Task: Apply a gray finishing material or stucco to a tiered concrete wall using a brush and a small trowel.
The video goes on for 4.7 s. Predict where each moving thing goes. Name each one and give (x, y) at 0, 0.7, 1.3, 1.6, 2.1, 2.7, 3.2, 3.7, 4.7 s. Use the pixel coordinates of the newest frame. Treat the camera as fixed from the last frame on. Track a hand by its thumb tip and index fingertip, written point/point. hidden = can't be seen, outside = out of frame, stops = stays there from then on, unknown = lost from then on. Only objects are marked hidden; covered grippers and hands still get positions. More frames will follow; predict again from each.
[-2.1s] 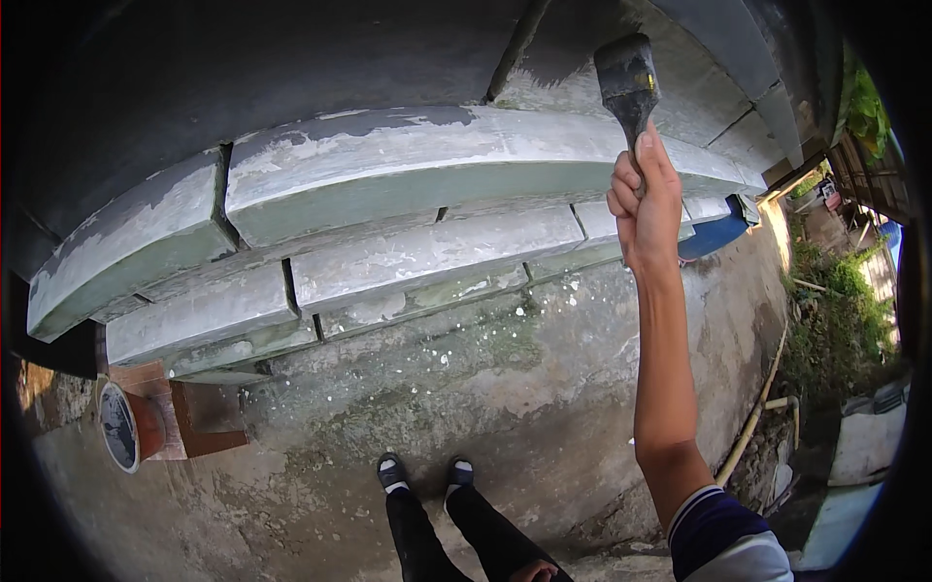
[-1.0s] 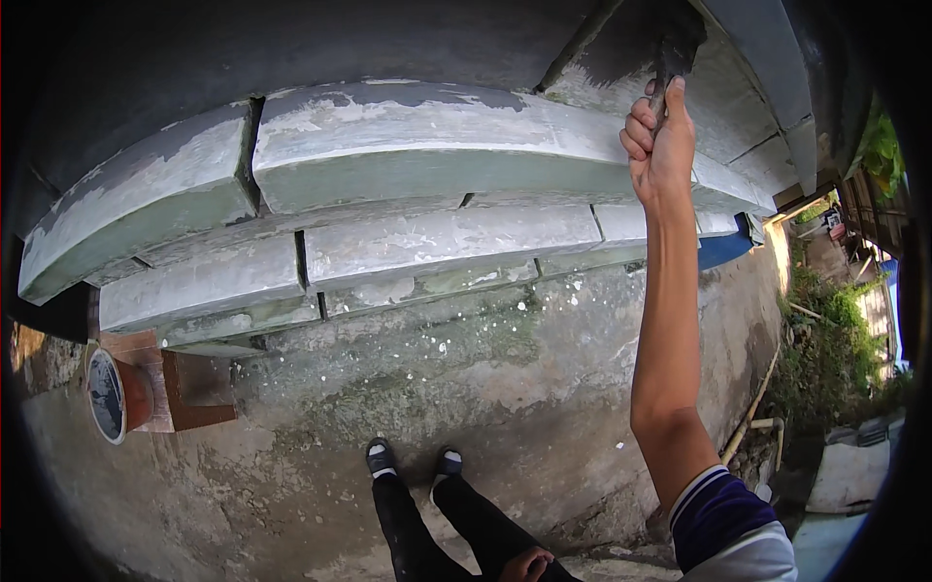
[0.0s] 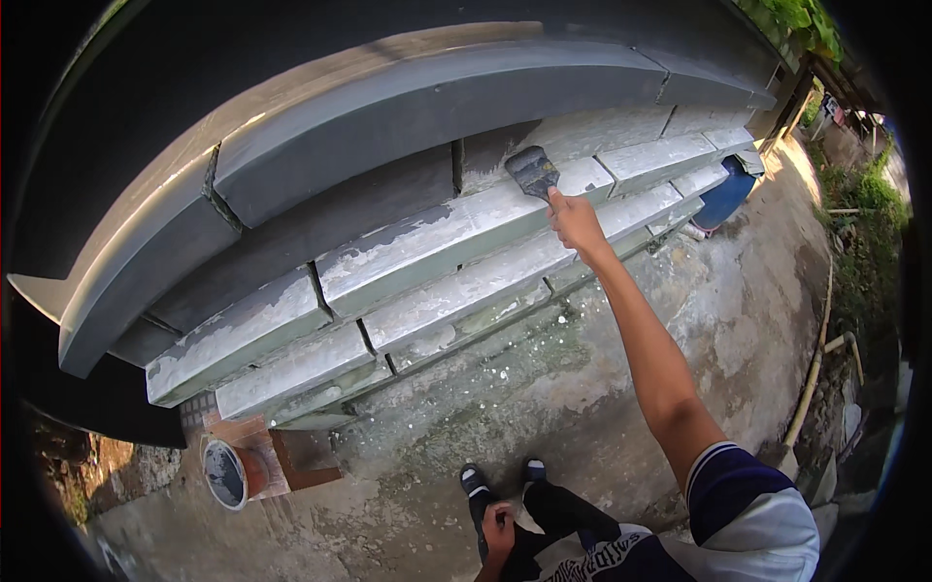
wide dark paintbrush: (540, 182) (538, 166) (536, 184) (551, 164) (540, 171) (514, 189) (496, 216) (515, 195) (537, 169)
left hand: (510, 512)/(508, 506) (394, 542)/(393, 540) (417, 517)/(417, 515) (428, 507)/(428, 505) (421, 507)/(423, 507) (409, 522)/(409, 521) (401, 519)/(401, 516) (403, 523)/(404, 520) (410, 517)/(412, 517)
right hand: (550, 193)/(550, 215) (543, 198)/(542, 175) (550, 193)/(534, 209) (564, 171)/(551, 191) (554, 184)/(547, 209) (525, 198)/(515, 218) (506, 225)/(501, 242) (521, 205)/(523, 210) (547, 182)/(545, 185)

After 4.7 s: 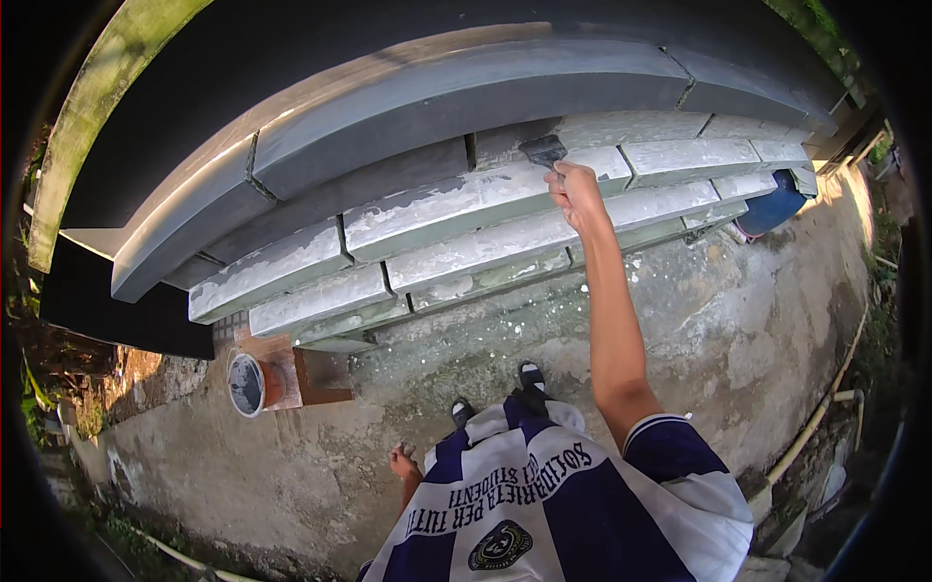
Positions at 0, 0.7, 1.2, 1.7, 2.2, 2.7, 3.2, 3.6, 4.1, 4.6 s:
wide dark paintbrush: (549, 157) (562, 162) (551, 160) (554, 165) (517, 189) (492, 175) (517, 161) (570, 163) (560, 183) (571, 165)
left hand: (398, 445)/(400, 446) (413, 444)/(413, 445) (413, 449)/(415, 450) (409, 451)/(408, 451) (412, 453)/(415, 453) (410, 461)/(411, 462) (404, 456)/(403, 456) (404, 452)/(403, 452) (415, 441)/(414, 440) (436, 454)/(434, 452)
right hand: (556, 170)/(554, 173) (566, 169)/(563, 174) (561, 175)/(548, 174) (553, 183)/(546, 184) (519, 197)/(520, 197) (498, 185)/(496, 184) (513, 185)/(513, 189) (580, 177)/(567, 182) (572, 194)/(562, 212) (579, 176)/(572, 201)

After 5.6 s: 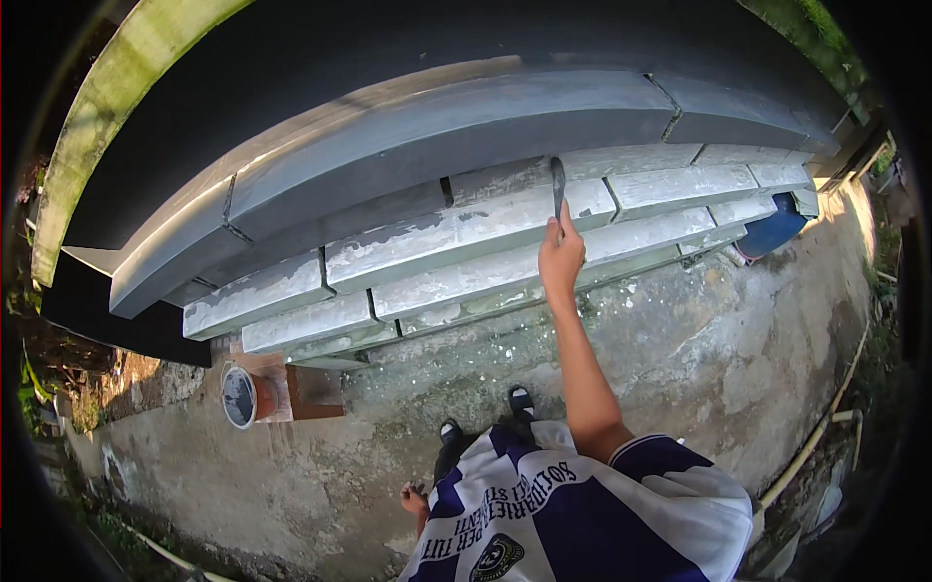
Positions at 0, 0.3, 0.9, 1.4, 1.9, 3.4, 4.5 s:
wide dark paintbrush: (558, 194) (477, 223) (468, 208) (551, 175) (558, 176) (480, 228) (511, 210)
left hand: (409, 485)/(409, 485) (393, 475)/(393, 474) (374, 466)/(373, 464) (364, 467)/(363, 466) (378, 454)/(377, 453) (408, 450)/(399, 441) (367, 452)/(364, 442)
right hand: (535, 224)/(545, 201) (492, 242)/(498, 220) (485, 232)/(490, 220) (561, 198)/(544, 205) (564, 195)/(554, 203) (483, 248)/(496, 226) (522, 206)/(518, 223)

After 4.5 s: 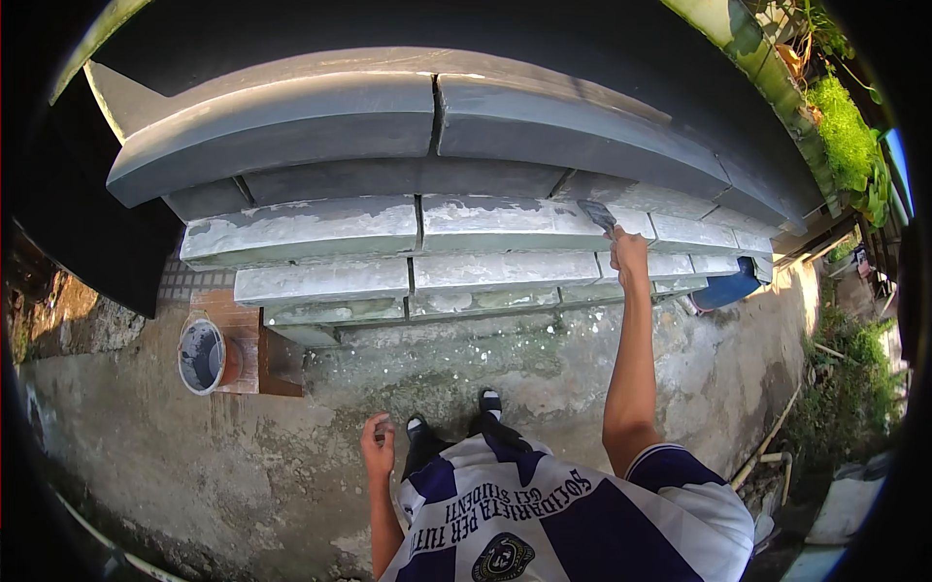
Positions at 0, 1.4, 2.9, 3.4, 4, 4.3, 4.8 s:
wide dark paintbrush: (603, 220) (604, 220) (612, 228) (634, 203) (609, 213) (593, 220) (606, 220)
left hand: (391, 428)/(388, 417) (406, 405)/(404, 393) (454, 421)/(451, 413) (432, 417)/(429, 408) (404, 413)/(404, 404) (412, 409)/(413, 400) (431, 414)/(432, 405)
right hand: (614, 219)/(605, 231) (614, 230)/(607, 246) (618, 246)/(605, 251) (637, 204)/(634, 214) (602, 243)/(613, 227) (581, 249)/(591, 229) (593, 244)/(598, 228)

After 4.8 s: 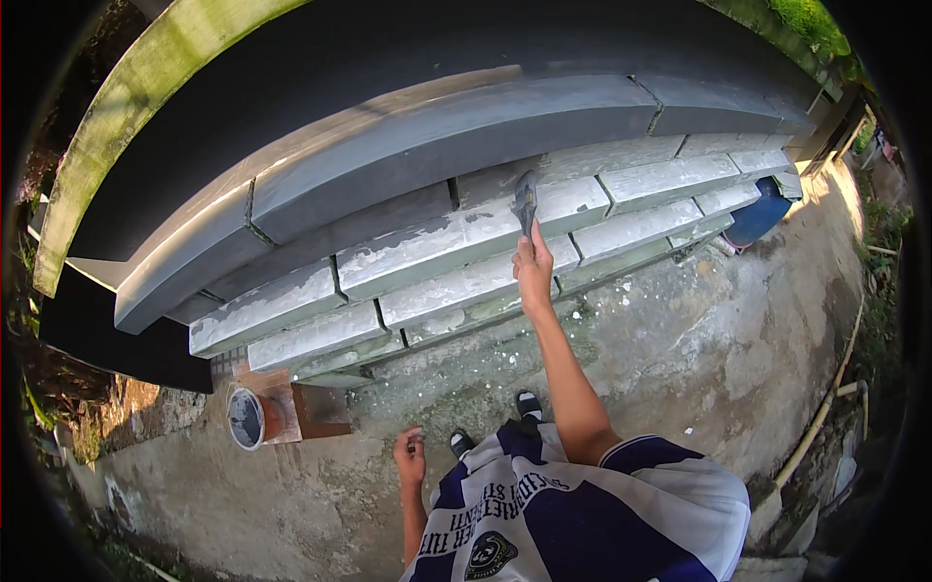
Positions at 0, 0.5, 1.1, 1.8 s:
wide dark paintbrush: (527, 208) (526, 203) (492, 210) (479, 204)
left hand: (419, 440)/(419, 431) (429, 440)/(428, 432) (442, 443)/(441, 435) (439, 447)/(438, 438)
right hand: (516, 241)/(524, 219) (516, 239)/(523, 217) (505, 242)/(506, 217) (487, 215)/(488, 205)

